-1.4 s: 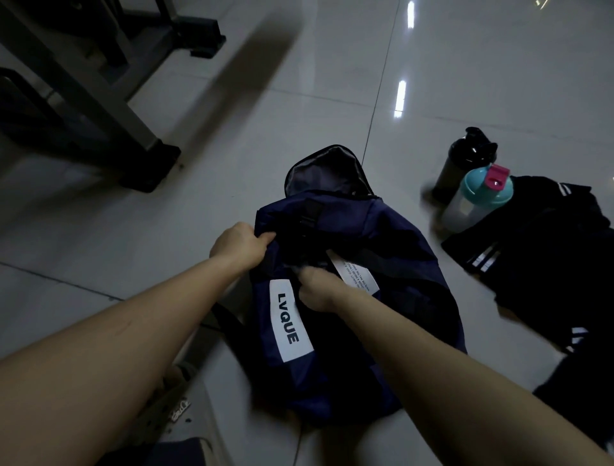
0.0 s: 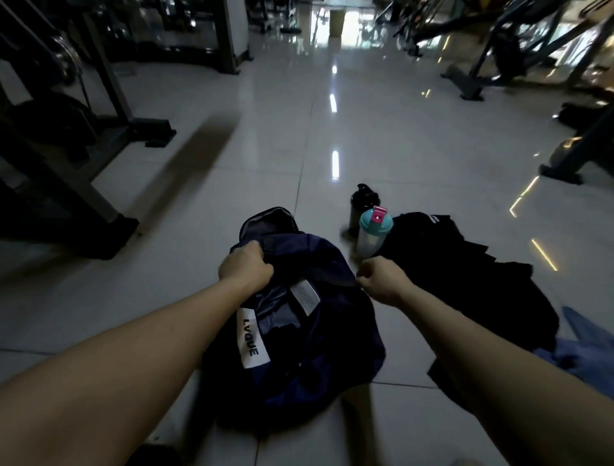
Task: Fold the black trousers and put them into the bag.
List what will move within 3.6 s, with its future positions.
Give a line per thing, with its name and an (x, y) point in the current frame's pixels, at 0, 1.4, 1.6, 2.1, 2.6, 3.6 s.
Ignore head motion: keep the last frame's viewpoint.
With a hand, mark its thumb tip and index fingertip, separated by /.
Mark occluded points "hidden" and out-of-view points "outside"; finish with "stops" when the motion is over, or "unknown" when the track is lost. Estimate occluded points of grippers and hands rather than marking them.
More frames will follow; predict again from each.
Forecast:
navy blue gym bag: (296, 322) (294, 300) stops
black shorts with white stripes: (499, 322) (474, 362) (434, 381) (439, 388) (428, 385) (444, 367)
left hand: (265, 266)/(259, 261) (462, 351)/(457, 339) (406, 353)/(397, 344) (424, 345)/(422, 345) (433, 315)/(420, 312) (469, 280)/(478, 277)
right hand: (357, 280)/(361, 286) (525, 367)/(533, 375) (482, 362)/(510, 342) (507, 367)/(522, 378) (492, 381)/(491, 383) (540, 325)/(553, 330)

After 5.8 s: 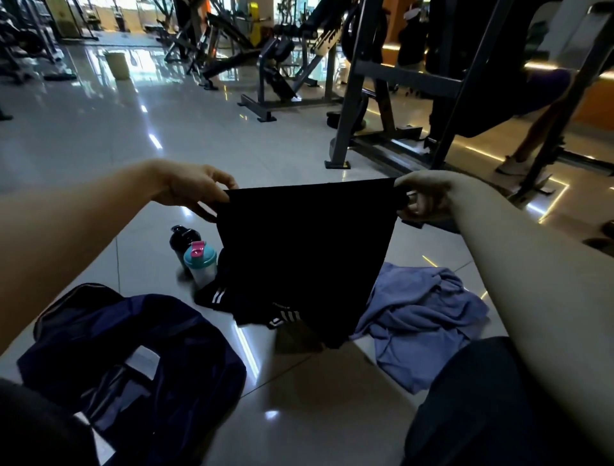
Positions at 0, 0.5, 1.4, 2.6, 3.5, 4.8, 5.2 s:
black shorts with white stripes: (307, 258) (307, 283) (307, 273) (301, 259) (299, 259) (299, 260) (305, 411)
left hand: (230, 207)/(237, 202) (237, 203)/(238, 205) (233, 196)/(229, 199) (252, 190)/(255, 184) (246, 205)/(240, 199) (230, 227)/(230, 228) (234, 407)/(235, 395)
right hand: (389, 192)/(388, 196) (386, 206)/(387, 209) (380, 185)/(384, 187) (386, 173)/(373, 163) (387, 194)/(395, 193) (389, 222)/(382, 223) (395, 402)/(394, 407)

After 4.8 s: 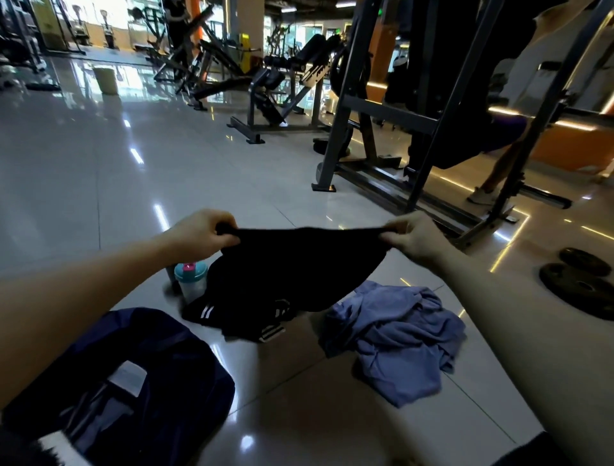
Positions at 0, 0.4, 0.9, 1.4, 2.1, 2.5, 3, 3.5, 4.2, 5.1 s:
black shorts with white stripes: (299, 271) (302, 418) outside (300, 416) (299, 400) (299, 400) (300, 392) (301, 386) (306, 395) (311, 398)
left hand: (235, 239)/(236, 240) (232, 416)/(233, 404) outside (253, 362)/(252, 360) (266, 340)/(257, 341) (261, 344)/(257, 340) (292, 373)/(289, 355) (298, 378)/(290, 349) (301, 433)/(287, 393) (295, 460)/(292, 420)
right hand: (381, 239)/(375, 239) (386, 408)/(386, 412) (392, 457)/outside (363, 371)/(366, 372) (350, 358)/(353, 361) (350, 360)/(351, 358) (316, 370)/(320, 356) (317, 381)/(317, 357) (319, 421)/(318, 396) (307, 437)/(306, 444)

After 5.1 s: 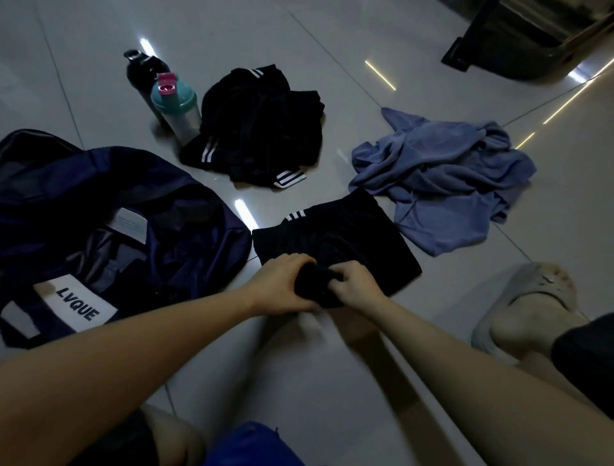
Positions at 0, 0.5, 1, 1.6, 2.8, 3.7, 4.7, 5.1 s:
black shorts with white stripes: (336, 250) (369, 264) (369, 280) (367, 273) (362, 269) (338, 268) (374, 289) (373, 297)
left hand: (319, 305)/(314, 269) (304, 263)/(316, 261) (341, 255)/(346, 256) (340, 232)/(342, 216) (347, 256)/(342, 227) (309, 255)/(298, 251) (365, 321)/(375, 290) (368, 352)/(383, 315)
right hand: (331, 284)/(330, 291) (401, 298)/(400, 292) (401, 286)/(403, 289) (412, 265)/(420, 283) (379, 279)/(391, 258) (332, 301)/(333, 272) (371, 268)/(378, 263) (384, 275)/(410, 274)

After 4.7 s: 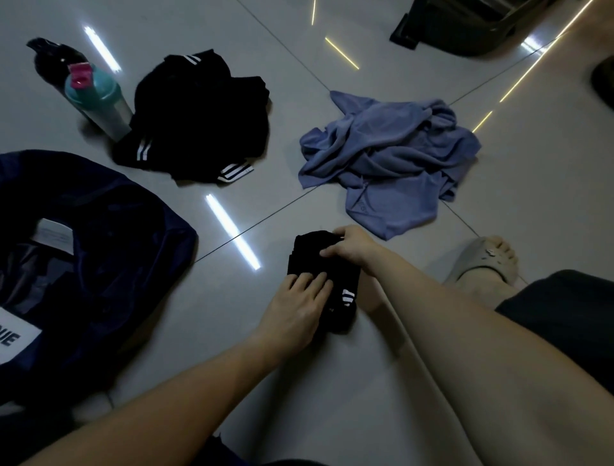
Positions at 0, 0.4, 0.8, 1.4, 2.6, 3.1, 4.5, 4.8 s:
navy blue gym bag: (77, 269) (77, 269) (77, 269) (77, 269) (77, 269) (77, 269) (70, 270) (58, 270)
black shorts with white stripes: (324, 279) (325, 286) (327, 285) (328, 288) (216, 222) (69, 232) outside outside
left hand: (316, 312)/(325, 280) (322, 342)/(336, 303) (322, 285)/(300, 254) (345, 303)/(336, 270) (230, 203)/(223, 205) (90, 199)/(83, 192) outside outside
right hand: (321, 258)/(329, 252) (336, 263)/(361, 260) (336, 263)/(360, 267) (344, 286)/(355, 288) (228, 228)/(233, 218) (122, 228)/(120, 209) outside/(6, 255) (14, 304)/outside

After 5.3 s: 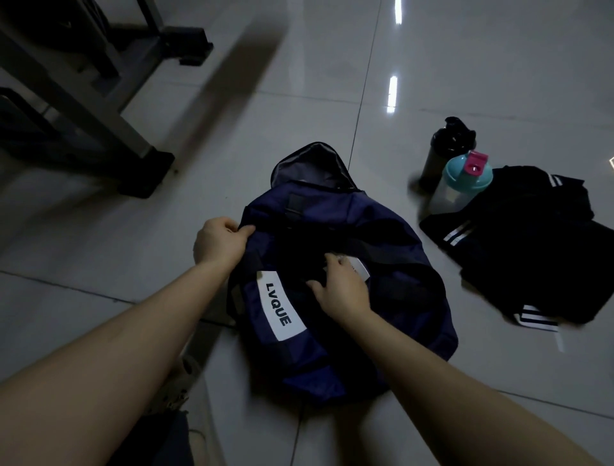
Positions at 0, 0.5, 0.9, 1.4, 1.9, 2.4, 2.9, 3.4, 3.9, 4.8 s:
navy blue gym bag: (341, 288) (335, 289) (333, 290) (334, 286) (339, 291) (338, 286) (348, 282) (342, 275) (340, 275) (318, 235)
black shorts with white stripes: (302, 267) (298, 266) (295, 268) (312, 281) (312, 281) (312, 281) (312, 281) hidden hidden hidden
left hand: (251, 225)/(240, 243) (254, 223)/(253, 235) (252, 219)/(248, 231) (296, 284)/(272, 223) (313, 281)/(277, 233) (283, 290)/(256, 291) (321, 263)/(286, 243) (338, 298)/(306, 258) (314, 291)/(264, 276) (280, 244)/(254, 231)
right hand: (312, 279)/(325, 258) (296, 273)/(311, 242) (297, 264)/(294, 245) (367, 272)/(376, 274) (391, 269)/(405, 275) (392, 282)/(399, 290) (422, 278)/(422, 289) (455, 275)/(462, 295) (424, 299)/(423, 311) (363, 263)/(358, 267)

